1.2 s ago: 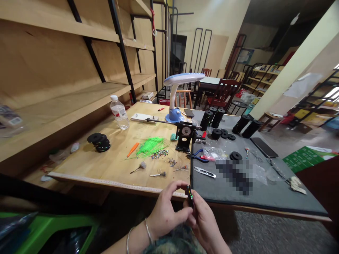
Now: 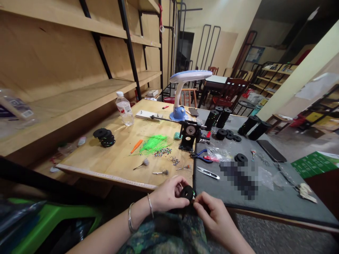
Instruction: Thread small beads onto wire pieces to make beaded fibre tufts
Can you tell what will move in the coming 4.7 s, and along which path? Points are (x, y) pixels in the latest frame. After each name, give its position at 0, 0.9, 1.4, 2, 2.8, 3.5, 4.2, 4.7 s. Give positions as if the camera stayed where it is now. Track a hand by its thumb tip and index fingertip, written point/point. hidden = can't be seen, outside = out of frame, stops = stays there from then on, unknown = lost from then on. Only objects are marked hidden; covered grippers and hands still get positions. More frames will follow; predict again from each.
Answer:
black foam spool with green beads: (187, 194) (190, 201) (191, 201) (191, 203) (189, 200) (190, 202) (192, 205) (191, 205)
left hand: (187, 204)/(190, 189) (185, 208)/(187, 199) (192, 205)/(188, 199) (191, 201)/(188, 197) (191, 204)/(187, 200) (187, 198)/(183, 196) (192, 212)/(190, 193) (191, 212)/(191, 191)
right hand: (195, 203)/(198, 211) (194, 204)/(192, 204) (194, 205)/(191, 204) (199, 203)/(196, 201) (194, 205)/(189, 202) (199, 198)/(199, 207) stops

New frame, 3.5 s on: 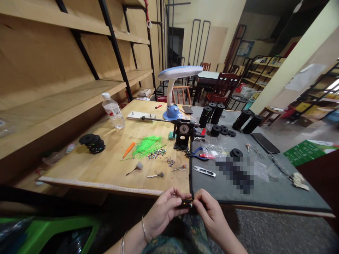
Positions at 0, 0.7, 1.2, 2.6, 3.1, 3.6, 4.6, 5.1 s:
black foam spool with green beads: (186, 204) (188, 207) (187, 207) (184, 209) (178, 206) (158, 199) (158, 194) (158, 200)
left hand: (182, 200)/(179, 198) (189, 214)/(187, 194) (188, 215)/(188, 192) (184, 209)/(185, 200) (178, 205)/(179, 196) (156, 198)/(157, 192) (156, 195)/(157, 188) (159, 199)/(160, 190)

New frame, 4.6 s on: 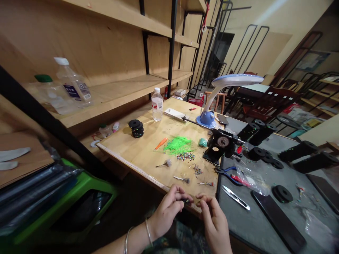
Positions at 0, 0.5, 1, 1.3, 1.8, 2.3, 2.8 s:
black foam spool with green beads: (185, 202) (185, 210) (185, 210) (185, 210) (184, 210) (186, 210) (186, 208)
left hand: (184, 204)/(184, 196) (186, 209)/(188, 200) (186, 211)/(189, 201) (186, 211)/(189, 202) (188, 213)/(190, 201) (187, 213)/(190, 198) (188, 212)/(189, 199)
right hand: (201, 200)/(198, 204) (194, 209)/(190, 209) (194, 209)/(190, 210) (193, 209)/(189, 210) (191, 211)/(189, 214) (196, 206)/(192, 207) (192, 213)/(190, 216)

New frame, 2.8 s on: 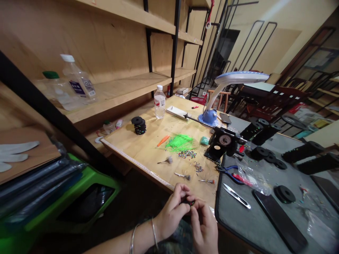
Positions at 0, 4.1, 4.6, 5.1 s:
black foam spool with green beads: (187, 203) (140, 120) stops
plain black foam spool: (285, 193) (289, 192) (232, 222) (209, 220)
right hand: (193, 208)/(190, 211) (286, 194)/(285, 193) (233, 239)/(229, 225) (213, 225)/(210, 220)

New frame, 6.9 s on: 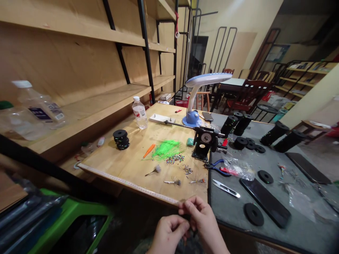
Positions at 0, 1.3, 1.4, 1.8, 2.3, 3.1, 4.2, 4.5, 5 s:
beaded wire bundle with orange end: (198, 181) (204, 180) (203, 188) (186, 226) (183, 228) (183, 229) (185, 233) stops
left hand: (191, 219)/(193, 233) (200, 183)/(206, 185) (204, 190)/(207, 194) (193, 235)/(190, 236) (190, 233)/(185, 237) (186, 234)/(184, 239) (188, 238)/(187, 244) (189, 235)/(188, 240) (191, 235)/(188, 241)
right hand: (186, 200)/(185, 208) (224, 214)/(219, 221) (224, 215)/(218, 221) (203, 226)/(200, 236) (192, 234)/(192, 250) (190, 234)/(191, 248) (193, 229)/(190, 239) (191, 231)/(188, 234) (192, 230)/(189, 234)

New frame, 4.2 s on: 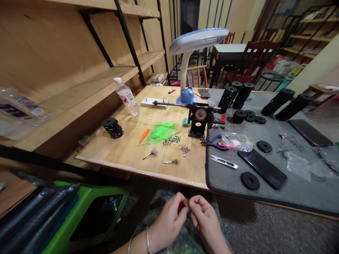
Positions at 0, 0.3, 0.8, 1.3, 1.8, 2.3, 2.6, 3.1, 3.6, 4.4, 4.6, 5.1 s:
beaded wire bundle with orange end: (185, 202) (186, 201) (186, 201) (186, 201) (187, 202) (181, 202) (181, 193) (171, 182) (182, 196) (191, 172) (193, 167) (198, 155)
left hand: (188, 206)/(187, 211) (188, 204)/(188, 208) (190, 204)/(188, 209) (190, 204)/(188, 207) (190, 207)/(189, 209) (192, 206)/(191, 207) (186, 195)/(187, 199) (178, 184)/(178, 186) (193, 198)/(191, 203) (202, 163)/(204, 149) (206, 164)/(206, 144) (170, 162)/(176, 158)
right hand: (191, 199)/(190, 207) (190, 201)/(188, 203) (191, 200)/(189, 203) (196, 196)/(196, 201) (198, 195)/(198, 202) (194, 197)/(193, 204) (190, 206)/(192, 213) (199, 207)/(201, 215) (193, 206)/(192, 207) (206, 192)/(204, 199) (206, 193)/(204, 200) (198, 191)/(195, 197)

